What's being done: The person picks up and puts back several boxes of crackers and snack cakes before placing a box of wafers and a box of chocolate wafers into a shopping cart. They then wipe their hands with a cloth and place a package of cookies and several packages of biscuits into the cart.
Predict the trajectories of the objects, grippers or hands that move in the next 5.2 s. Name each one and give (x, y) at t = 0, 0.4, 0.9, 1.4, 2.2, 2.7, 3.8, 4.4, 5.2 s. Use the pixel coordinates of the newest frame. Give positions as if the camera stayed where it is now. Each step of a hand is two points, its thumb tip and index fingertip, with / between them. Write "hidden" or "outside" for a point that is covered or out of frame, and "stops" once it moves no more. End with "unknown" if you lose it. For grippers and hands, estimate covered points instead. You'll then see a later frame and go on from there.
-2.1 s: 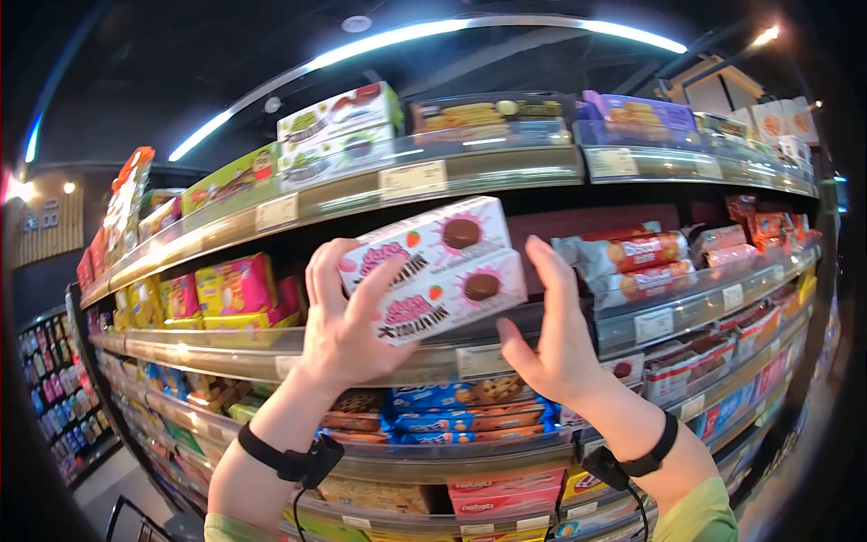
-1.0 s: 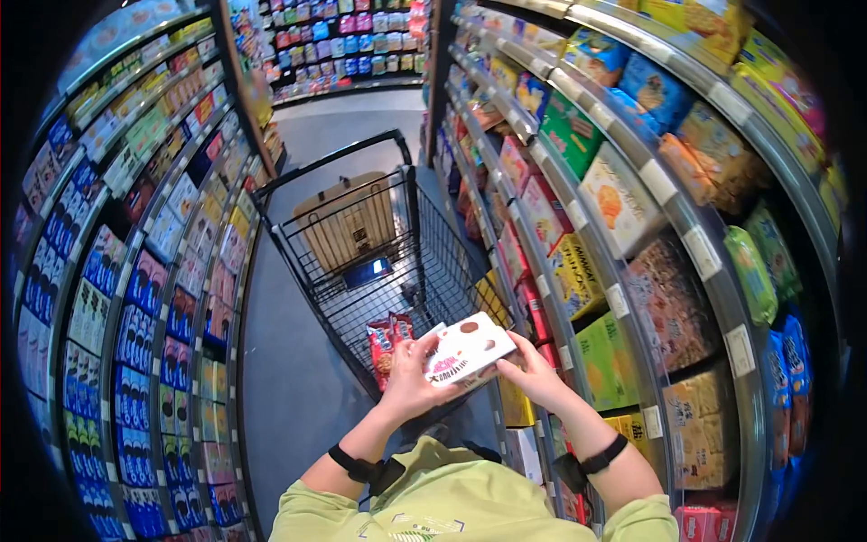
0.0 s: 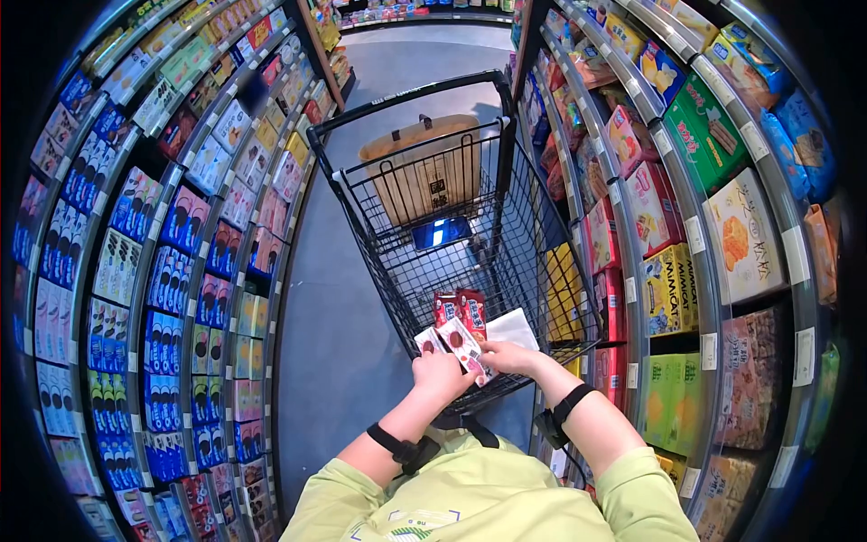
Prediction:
pair of white and pink snack cake boxes: (454, 350) (448, 346) (436, 347) (436, 347) hidden hidden hidden hidden hidden
white cloth: (512, 332) (507, 338) (491, 332) (454, 372) hidden hidden hidden hidden hidden
left hand: (477, 373)/(446, 367) (459, 366)/(444, 351) (412, 368)/(405, 349) (433, 381)/(431, 367) unknown
right hand: (481, 355)/(476, 345) (522, 335)/(515, 322) (507, 351)/(511, 355) (477, 380)/(476, 378) unknown

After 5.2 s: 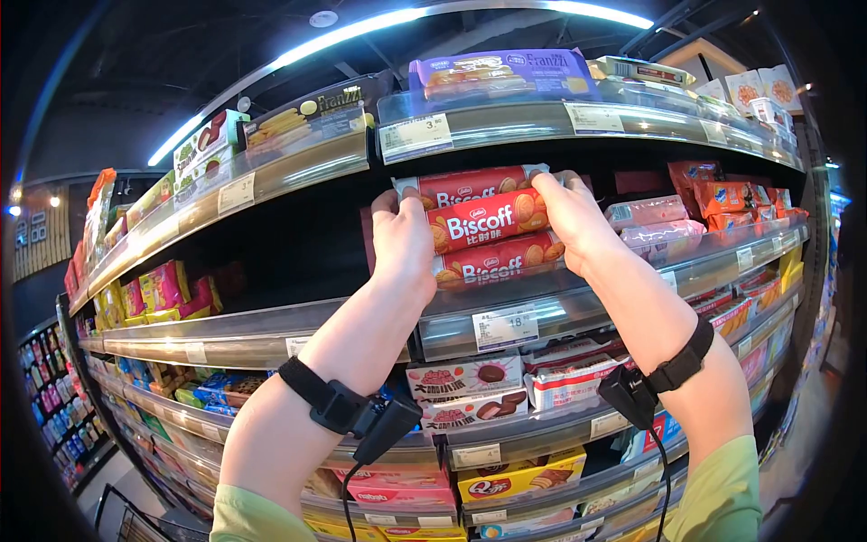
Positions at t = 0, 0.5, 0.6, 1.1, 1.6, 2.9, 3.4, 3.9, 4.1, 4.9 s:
bunch of red Biscoff biscuit packs: (485, 225) (473, 213) (473, 212) (470, 215) (418, 234) (104, 496) outside outside outside outside
left hand: (410, 191)/(414, 196) (383, 186)/(385, 185) (383, 191)/(382, 184) (371, 199)/(371, 186) (271, 247)/(276, 224) unknown
right hand: (536, 178)/(536, 186) (543, 166)/(540, 173) (549, 169)/(545, 175) (559, 175)/(561, 178) (562, 184)/(570, 175) (112, 477)/(116, 474) outside outside outside (210, 525)/(211, 528)

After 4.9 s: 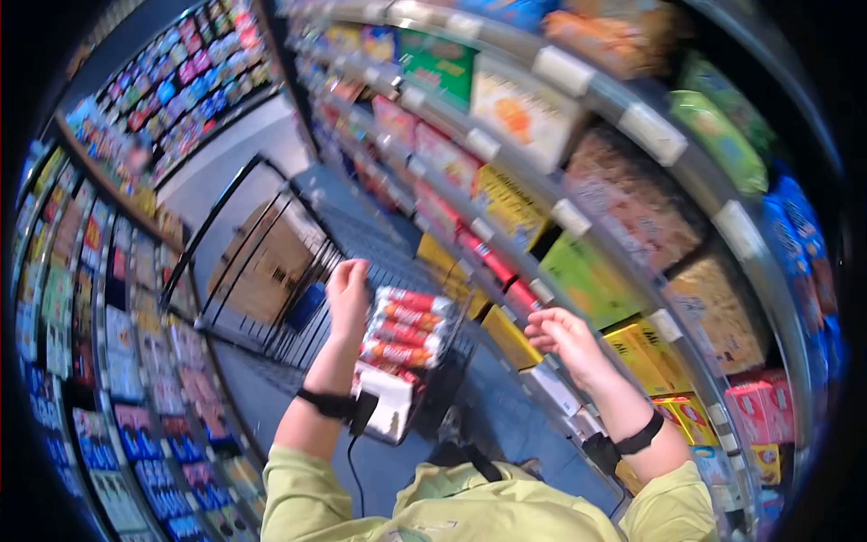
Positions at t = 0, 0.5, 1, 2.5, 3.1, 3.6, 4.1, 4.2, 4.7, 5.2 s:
left hand: (364, 265)/(368, 267) (781, 419)/(786, 402) unknown
right hand: (542, 323)/(529, 321) (789, 453)/(793, 438) unknown

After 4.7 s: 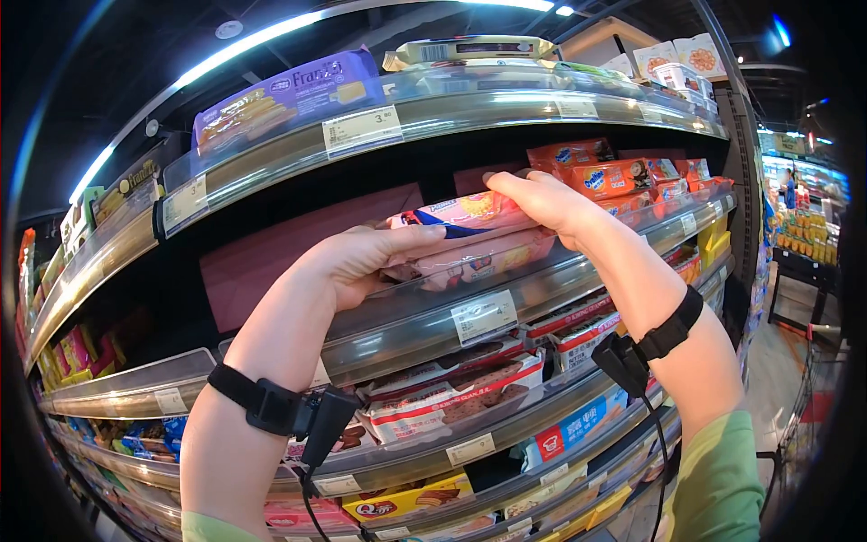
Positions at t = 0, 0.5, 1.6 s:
left hand: (442, 224)/(444, 249) (416, 191)/(432, 216) (411, 189)/(420, 200)
right hand: (491, 177)/(508, 192) (470, 181)/(466, 210) (496, 171)/(499, 189)

